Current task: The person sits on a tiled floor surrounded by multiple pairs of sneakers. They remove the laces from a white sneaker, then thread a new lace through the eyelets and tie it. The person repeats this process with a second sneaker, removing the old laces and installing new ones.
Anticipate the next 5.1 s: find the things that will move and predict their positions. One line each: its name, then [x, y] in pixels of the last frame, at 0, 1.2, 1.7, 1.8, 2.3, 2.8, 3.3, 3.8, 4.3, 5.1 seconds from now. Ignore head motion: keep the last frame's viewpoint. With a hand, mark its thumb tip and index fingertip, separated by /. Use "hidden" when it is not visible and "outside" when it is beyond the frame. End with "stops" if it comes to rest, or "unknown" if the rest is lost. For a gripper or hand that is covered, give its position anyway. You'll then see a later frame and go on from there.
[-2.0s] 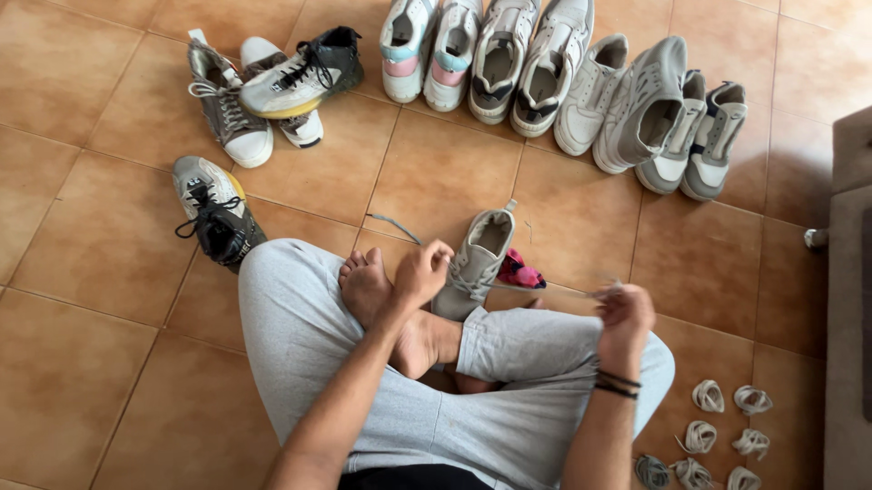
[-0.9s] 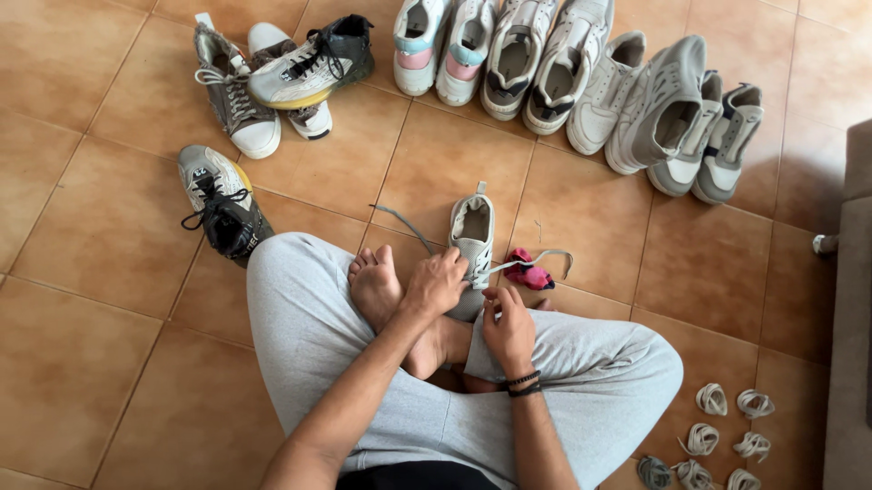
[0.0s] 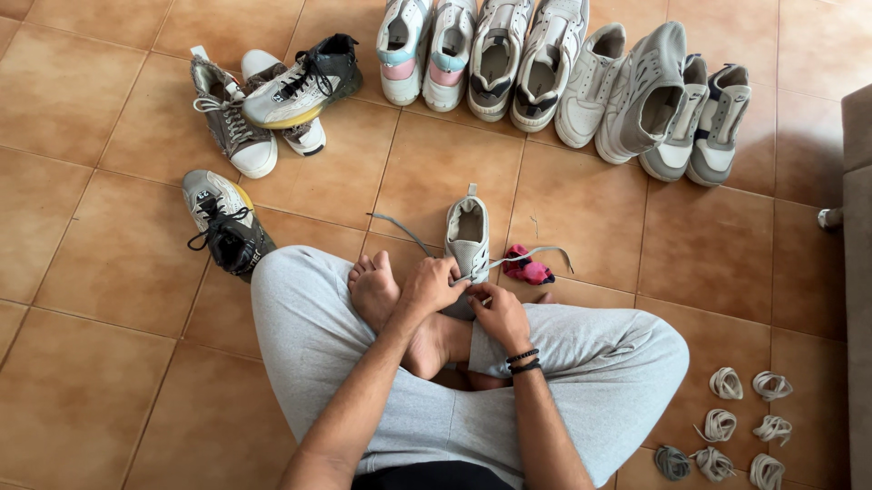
grey shoelace: [480, 272] [476, 275] [473, 280] [472, 281] [469, 284] [464, 286] [448, 311] [455, 302] [429, 266] [424, 259]
left hand: [465, 282]/[453, 279] [466, 279]/[462, 279] [468, 278]/[463, 278] [465, 278]/[461, 276] [464, 273]/[461, 281] [466, 285]/[460, 290] [466, 281]/[457, 282] [461, 288]/[449, 286] [383, 209]/[385, 209] [461, 290]/[454, 296]
right hand: [469, 299]/[470, 290] [481, 278]/[471, 276] [457, 303]/[449, 296] [460, 302]/[452, 293] [469, 287]/[468, 293] [473, 280]/[463, 287] [451, 304]/[451, 312] [471, 271]/[485, 264] [470, 278]/[472, 273] [472, 296]/[477, 291]

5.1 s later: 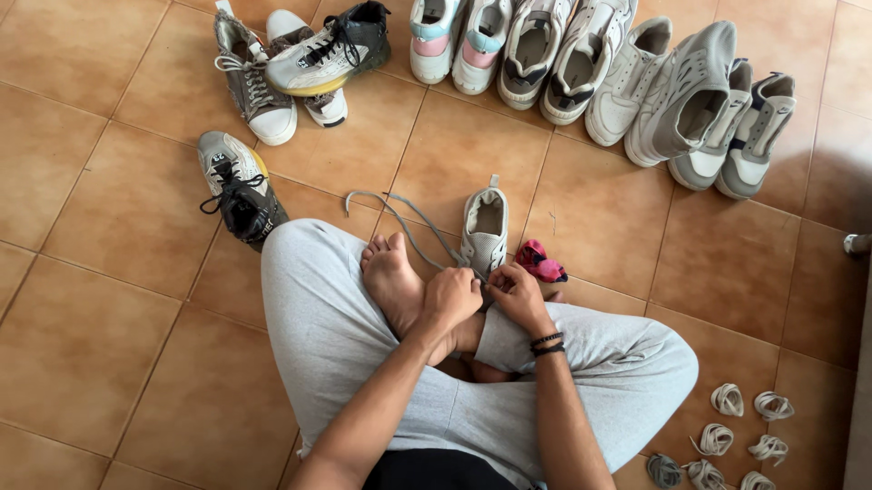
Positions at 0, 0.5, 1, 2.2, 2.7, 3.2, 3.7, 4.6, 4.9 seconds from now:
light grey sneaker: [484, 238] [492, 243] [494, 242] [502, 242] [500, 239] [508, 240] [502, 233] [511, 246] [508, 243]
grey shoelace: [443, 245] [437, 242] [448, 252] [428, 248] [422, 244] [426, 241] [426, 244] [515, 288] [513, 271]
left hand: [478, 280]/[470, 285] [480, 272]/[473, 274] [486, 284]/[479, 287] [493, 291]/[493, 289] [491, 267]/[488, 275] [500, 293]/[496, 287] [488, 265]/[482, 271] [493, 278]/[493, 272] [486, 278]/[490, 277]
right hand: [489, 287]/[494, 283] [495, 287]/[492, 283] [487, 277]/[489, 279] [506, 274]/[497, 283] [490, 295]/[491, 302] [502, 268]/[495, 280] [493, 276]/[493, 276] [589, 288]/[605, 268] [503, 284]/[527, 249]

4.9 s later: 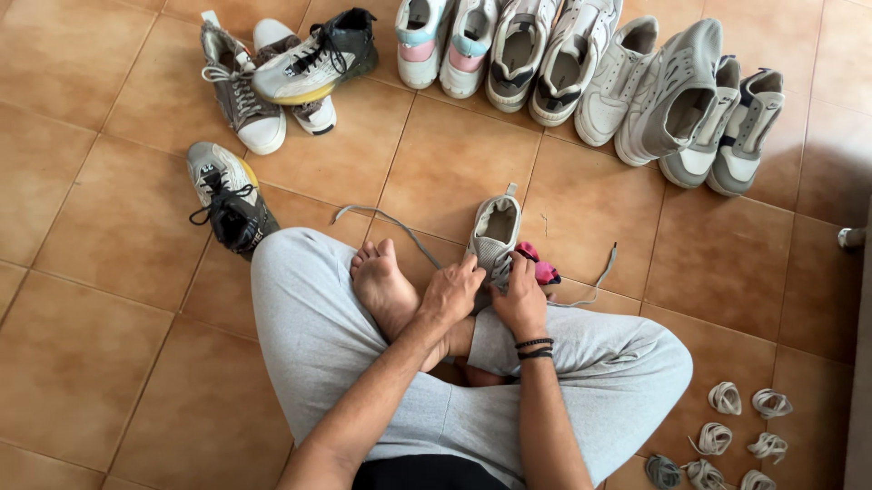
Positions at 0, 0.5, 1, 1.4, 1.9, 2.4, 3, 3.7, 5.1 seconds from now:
light grey sneaker: [493, 245] [487, 244] [486, 242] [485, 240] [484, 223] [480, 239] [494, 226] [464, 241] [466, 252]
grey shoelace: [499, 274] [495, 277] [497, 288] [486, 281] [488, 269] [489, 281] [496, 272] [497, 266] [484, 297]
left hand: [472, 281]/[476, 280] [475, 288]/[476, 282] [483, 285]/[476, 284] [477, 274]/[475, 273] [481, 276]/[479, 273] [481, 279]/[483, 278] [489, 292]/[492, 280] [490, 289]/[496, 282] [491, 277]/[491, 284]
right hand: [489, 287]/[512, 251] [496, 288]/[507, 256] [490, 309]/[492, 295] [476, 296]/[479, 290] [493, 280]/[499, 267] [493, 284]/[490, 275] [521, 257]/[519, 241] [506, 262]/[504, 273] [482, 315]/[481, 323]

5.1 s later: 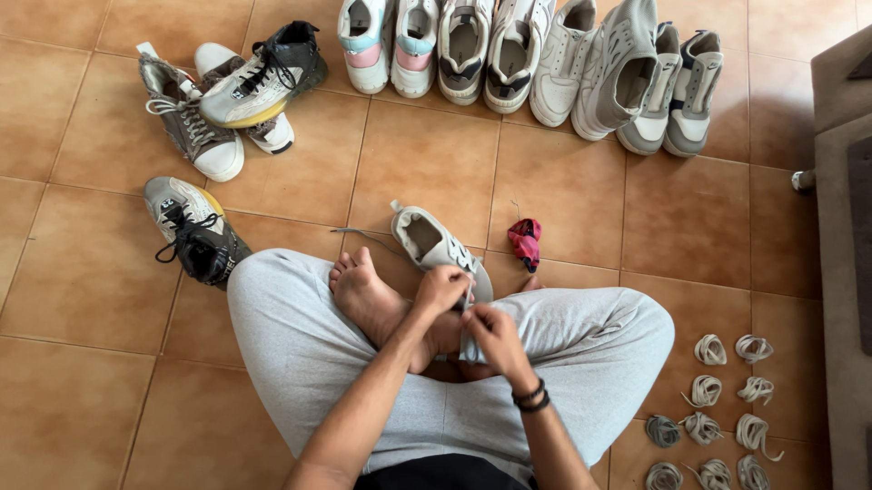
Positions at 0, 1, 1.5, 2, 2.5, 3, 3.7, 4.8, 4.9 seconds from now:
light grey sneaker: [443, 255] [440, 256] [434, 251] [436, 251] [432, 247] [430, 247] [439, 243] [436, 231] [436, 231]
grey shoelace: [467, 297] [467, 305] [464, 287] [464, 284] [465, 276] [464, 274] [459, 283] [461, 263] [462, 264]
left hand: [471, 276]/[472, 282] [471, 303]/[462, 310] [459, 288]/[458, 287] [465, 276]/[463, 278] [463, 279]/[458, 278] [459, 283]/[455, 280] [456, 256]/[458, 251] [456, 279]/[441, 268] [462, 276]/[442, 265]
right hand: [467, 315]/[467, 323] [463, 281]/[472, 293] [468, 296]/[472, 300] [466, 303]/[468, 302] [474, 277]/[477, 267] [471, 271]/[472, 266] [468, 289]/[459, 289] [472, 256]/[474, 229] [474, 248]/[477, 224]

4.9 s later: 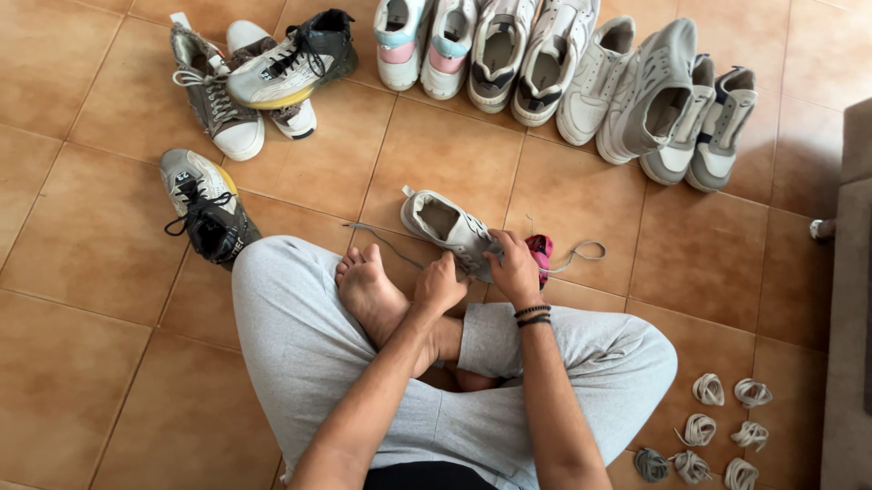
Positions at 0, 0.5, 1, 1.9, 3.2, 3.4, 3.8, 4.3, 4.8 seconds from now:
grey shoelace: [471, 267] [476, 264] [473, 273] [474, 272] [474, 272] [473, 272] [472, 279] [472, 278] [483, 290]
left hand: [471, 279]/[452, 266] [475, 271]/[469, 273] [470, 261]/[468, 275] [475, 265]/[470, 275] [480, 288]/[479, 288] [472, 281]/[472, 284] [475, 270]/[471, 273] [472, 274]/[466, 271] [482, 303]/[486, 275]
right hand: [487, 253]/[492, 229] [482, 268]/[479, 274] [477, 289]/[477, 290] [471, 293]/[474, 295] [478, 264]/[473, 274] [476, 269]/[474, 273] [484, 296]/[479, 296] [479, 263]/[474, 271] [497, 301]/[495, 297]

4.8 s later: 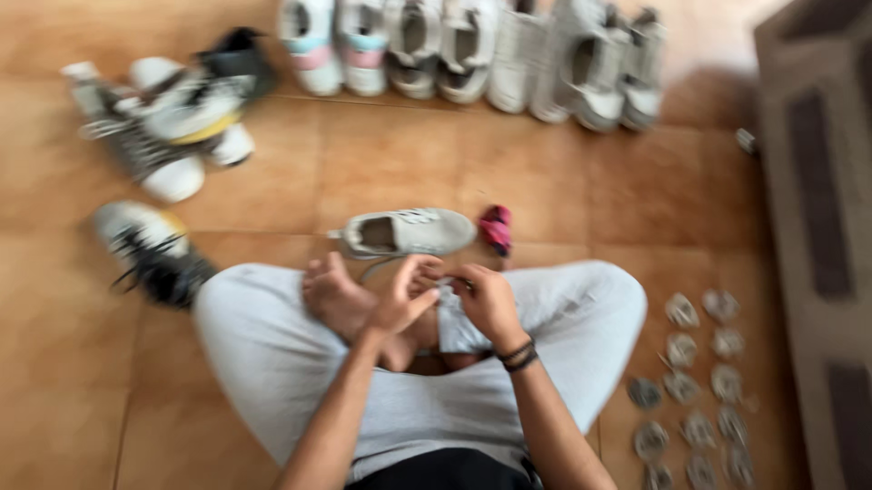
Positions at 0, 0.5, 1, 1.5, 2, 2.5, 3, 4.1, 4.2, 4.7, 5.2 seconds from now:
grey shoelace: [439, 276] [447, 279] [418, 278] [433, 258] [461, 270] [441, 267] [434, 244] [462, 254] [462, 250] [452, 239] [452, 239]
left hand: [441, 290]/[440, 262] [456, 294]/[462, 288] [400, 222]/[417, 219] [422, 256]/[447, 264] [453, 272]/[475, 284] [402, 265]/[461, 267] [406, 255]/[460, 245] [439, 257]/[476, 228] [440, 261]/[476, 228] [459, 271]/[461, 217] [459, 270]/[458, 216]
right hand: [454, 284]/[452, 280] [478, 272]/[480, 264] [433, 321]/[432, 314] [449, 274]/[455, 287] [475, 239]/[479, 239] [470, 245]/[478, 251] [471, 284]/[463, 286] [471, 243]/[485, 242] [473, 241]/[479, 241] [459, 251]/[465, 234] [464, 239]/[466, 238]

